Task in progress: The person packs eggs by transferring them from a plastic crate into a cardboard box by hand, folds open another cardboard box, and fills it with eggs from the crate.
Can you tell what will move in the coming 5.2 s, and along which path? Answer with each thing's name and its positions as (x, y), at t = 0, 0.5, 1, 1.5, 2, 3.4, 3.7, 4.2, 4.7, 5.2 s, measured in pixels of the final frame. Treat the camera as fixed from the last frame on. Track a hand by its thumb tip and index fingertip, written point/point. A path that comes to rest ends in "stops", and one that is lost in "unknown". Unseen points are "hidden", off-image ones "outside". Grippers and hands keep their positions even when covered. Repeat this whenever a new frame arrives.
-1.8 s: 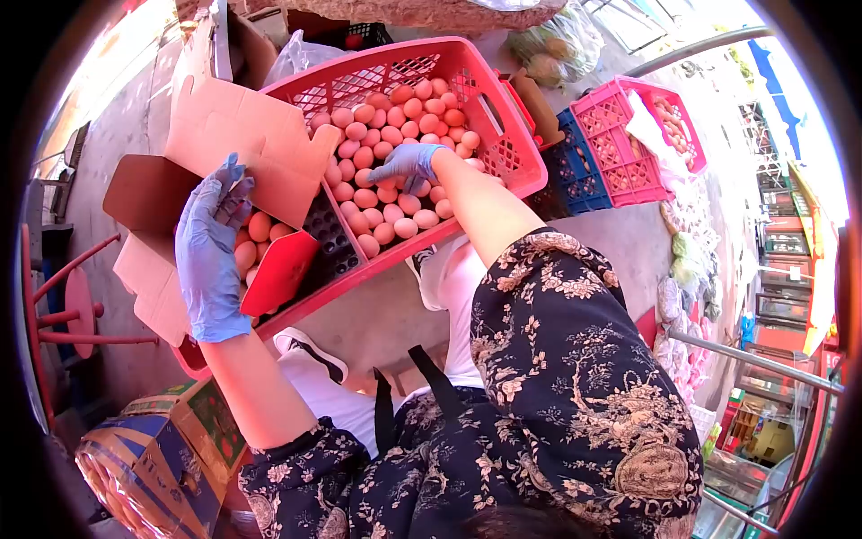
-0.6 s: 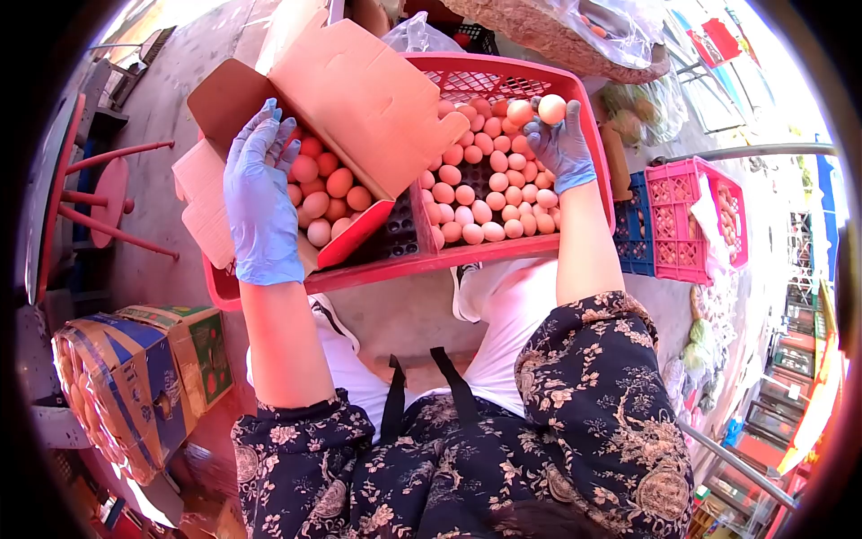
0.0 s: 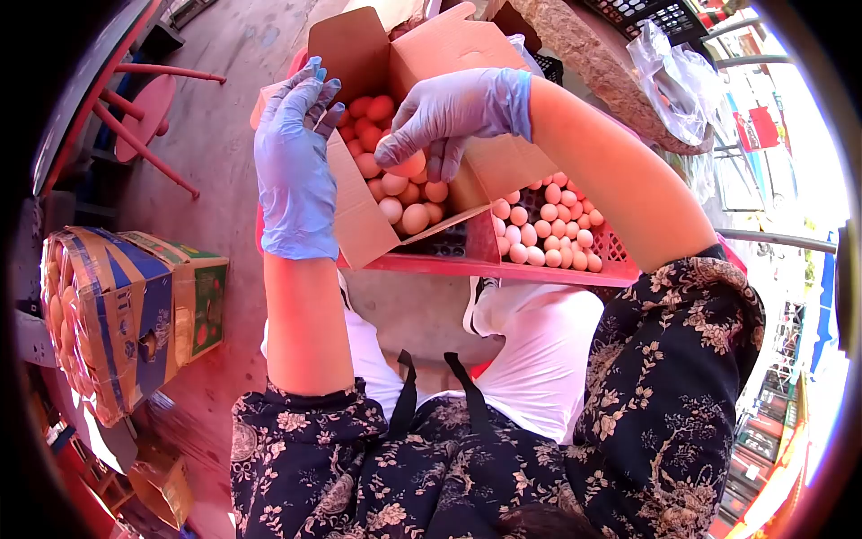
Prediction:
handful of brown eggs: (404, 158) (405, 186) hidden hidden hidden hidden hidden hidden hidden hidden
handful of brown eggs: hidden hidden hidden hidden hidden (419, 160) (406, 200) hidden hidden hidden
left hand: (303, 83)/(311, 67) (282, 97)/(300, 81) (291, 83)/(306, 69) (366, 76)/(378, 63) (422, 72)/(432, 61) (306, 89)/(320, 73) (302, 94)/(316, 77) (328, 84)/(340, 71) (374, 79)/(388, 69) (438, 88)/(456, 83)
right hand: (378, 166)/(394, 162) (381, 203)/(398, 179) (336, 133)/(344, 126) (631, 97)/(602, 92) (540, 165)/(549, 161) (436, 179)/(420, 143) (421, 221)/(411, 200) (396, 185)/(374, 185) (435, 142)/(408, 132) (534, 200)/(531, 189)

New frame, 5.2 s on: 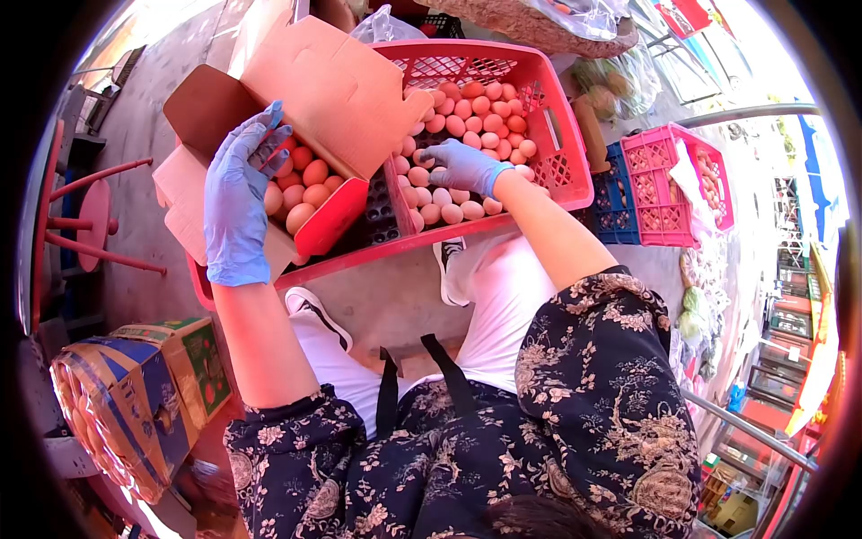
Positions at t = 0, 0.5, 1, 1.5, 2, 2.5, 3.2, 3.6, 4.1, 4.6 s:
handful of brown eggs: hidden hidden (424, 159) (487, 69) (164, 138) (236, 180) hidden hidden hidden hidden
left hand: (247, 129)/(267, 111) (251, 124)/(267, 109) (234, 125)/(251, 108) (222, 118)/(245, 94) (146, 194)/(162, 168) (139, 210)/(156, 190) (142, 194)/(153, 173) (152, 187)/(164, 162) (228, 130)/(242, 112) (253, 109)/(265, 100)
right hand: (427, 169)/(423, 159) (423, 179)/(424, 162) (423, 173)/(419, 154) (503, 36)/(465, 47) (125, 141)/(157, 141) (236, 204)/(228, 171) (209, 165)/(223, 148) (188, 138)/(208, 116) (453, 105)/(457, 102) (420, 90)/(434, 74)

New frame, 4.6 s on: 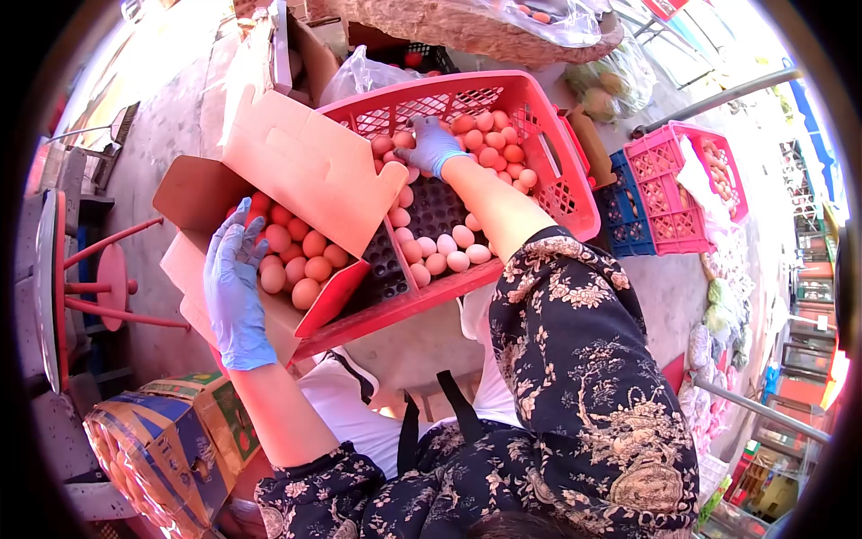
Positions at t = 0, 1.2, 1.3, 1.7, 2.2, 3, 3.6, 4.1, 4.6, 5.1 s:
handful of brown eggs: hidden hidden hidden (401, 135) (424, 117) (272, 288) hidden hidden hidden hidden
left hand: (230, 227)/(240, 209) (228, 230)/(240, 213) (227, 230)/(239, 213) (228, 230)/(238, 212) (211, 244)/(219, 224) (159, 314)/(161, 286) (147, 325)/(149, 305) (147, 314)/(148, 298) (195, 263)/(203, 242) (199, 251)/(209, 230)
right hand: (400, 148)/(412, 126) (382, 145)/(401, 134) (382, 145)/(400, 136) (391, 124)/(400, 129) (444, 85)/(410, 98) (286, 303)/(276, 282) (227, 300)/(235, 286) (241, 283)/(233, 277) (398, 181)/(398, 179) (368, 198)/(378, 186)

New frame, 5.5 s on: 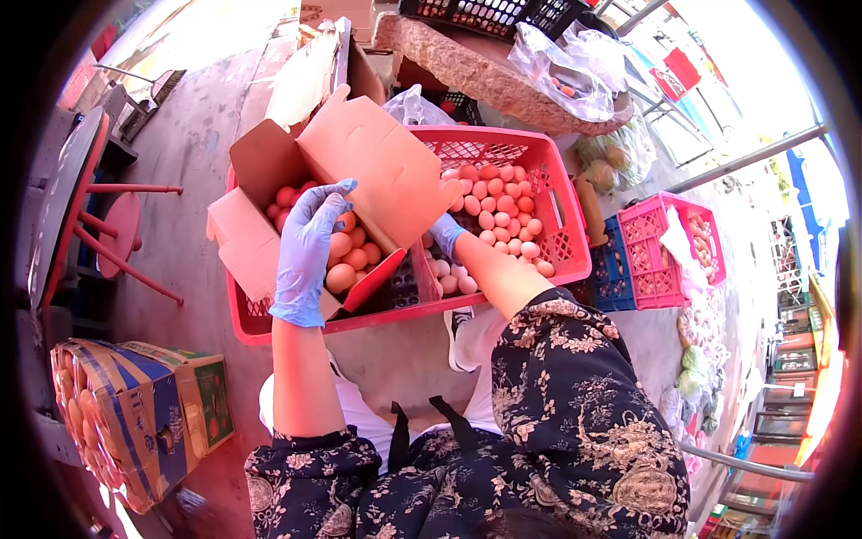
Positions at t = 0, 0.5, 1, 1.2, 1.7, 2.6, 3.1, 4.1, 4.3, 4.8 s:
handful of brown eggs: hidden hidden (493, 150) (329, 160) hidden hidden hidden hidden hidden hidden
left hand: (338, 197)/(351, 188) (323, 198)/(335, 190) (233, 223)/(240, 207) (217, 232)/(226, 213) (193, 251)/(201, 232) (193, 252)/(200, 234) (196, 251)/(205, 234) (237, 280)/(216, 278) (253, 290)/(233, 283) (251, 271)/(241, 271)
right hand: (406, 213)/(413, 211) (421, 196)/(417, 207) (518, 124)/(473, 133) (325, 177)/(324, 160) (292, 226)/(294, 222) (268, 214)/(280, 210) (309, 258)/(310, 247) (444, 246)/(447, 228) (486, 236)/(491, 225) (581, 228)/(591, 230)

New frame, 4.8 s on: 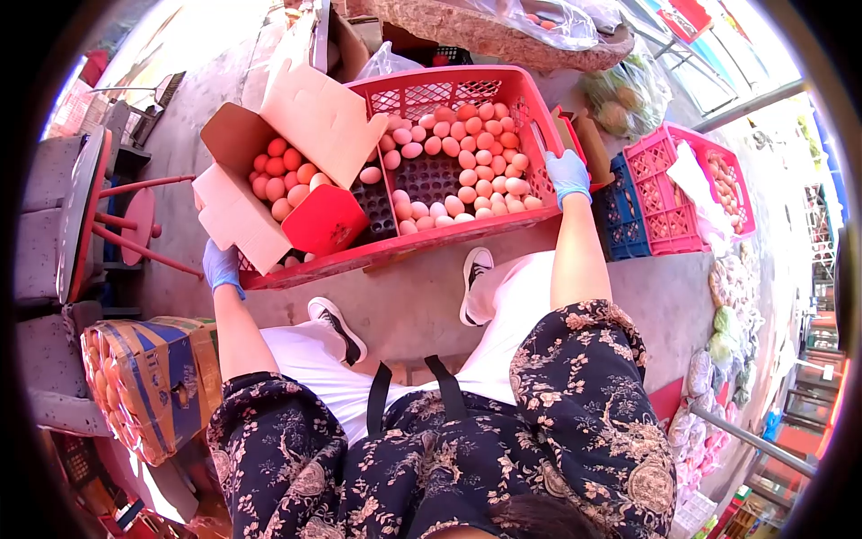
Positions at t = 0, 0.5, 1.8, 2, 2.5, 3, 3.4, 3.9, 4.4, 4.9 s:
open red cardboard egg box: (285, 178) (285, 178) (285, 178) (285, 178) (285, 178) (267, 193) (268, 196) (258, 176) (292, 138) (502, 132)
large red plastic egg crate: (382, 175) (384, 174) (362, 181) (351, 187) stops
left hand: (230, 231)/(225, 233) (219, 225)/(222, 224) (200, 242)/(202, 240) (176, 240)/(183, 231) (155, 246)/(162, 233) (200, 172)/(192, 166) (204, 174)/(199, 169) (183, 156)/(180, 146) (194, 108)/(190, 99) (386, 2)/outside
right hand: (550, 151)/(566, 154) (541, 143)/(548, 149) (506, 111)/(522, 104) (391, 113)/(387, 117) (296, 180)/(304, 170) (289, 212)/(296, 236) (299, 201)/(296, 197) (296, 169)/(287, 175) (347, 125)/(337, 130) (666, 172)/(651, 178)

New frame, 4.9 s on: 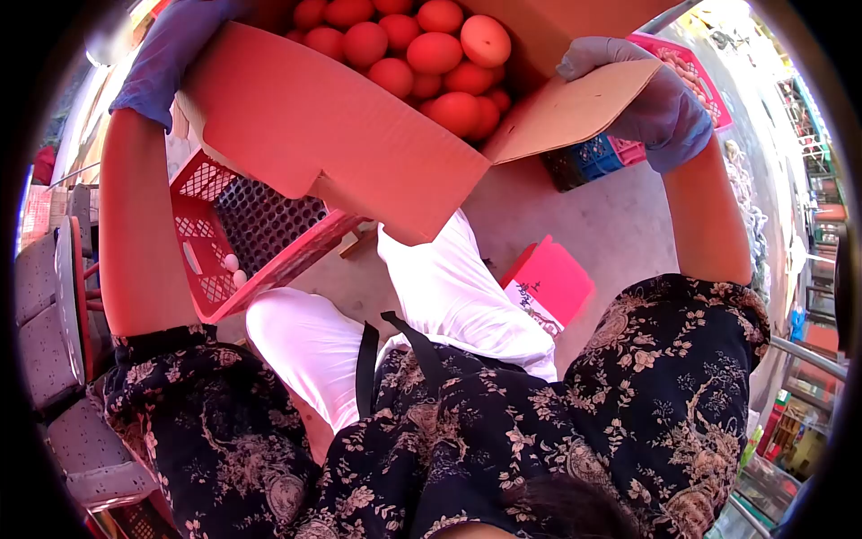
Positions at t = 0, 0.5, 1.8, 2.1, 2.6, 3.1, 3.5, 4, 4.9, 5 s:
open red cardboard egg box: (404, 81) (612, 179) (547, 202) (550, 196) (560, 206) stops
flat red printed cardboard box: (547, 288) (547, 288) (547, 288) (547, 288) (547, 288) (547, 288) (541, 318) (583, 342) (478, 366) (380, 377)
left hand: (250, 5)/(242, 4) (564, 62)/(545, 47) (525, 160)/(519, 161) (535, 156)/(530, 154) (609, 169)/(597, 165) (607, 226)/(607, 241) (592, 220)/(597, 233) (592, 251)/(588, 256) (274, 354)/(292, 313) (213, 363)/(217, 328)
right hand: (586, 58)/(570, 69) (716, 247)/(701, 232) (591, 219)/(587, 217) (600, 210)/(594, 211) (617, 249)/(606, 248) (567, 304)/(586, 297) (555, 292)/(572, 271) (597, 346)/(598, 332) (719, 362)/(756, 304) (551, 438)/(537, 405)

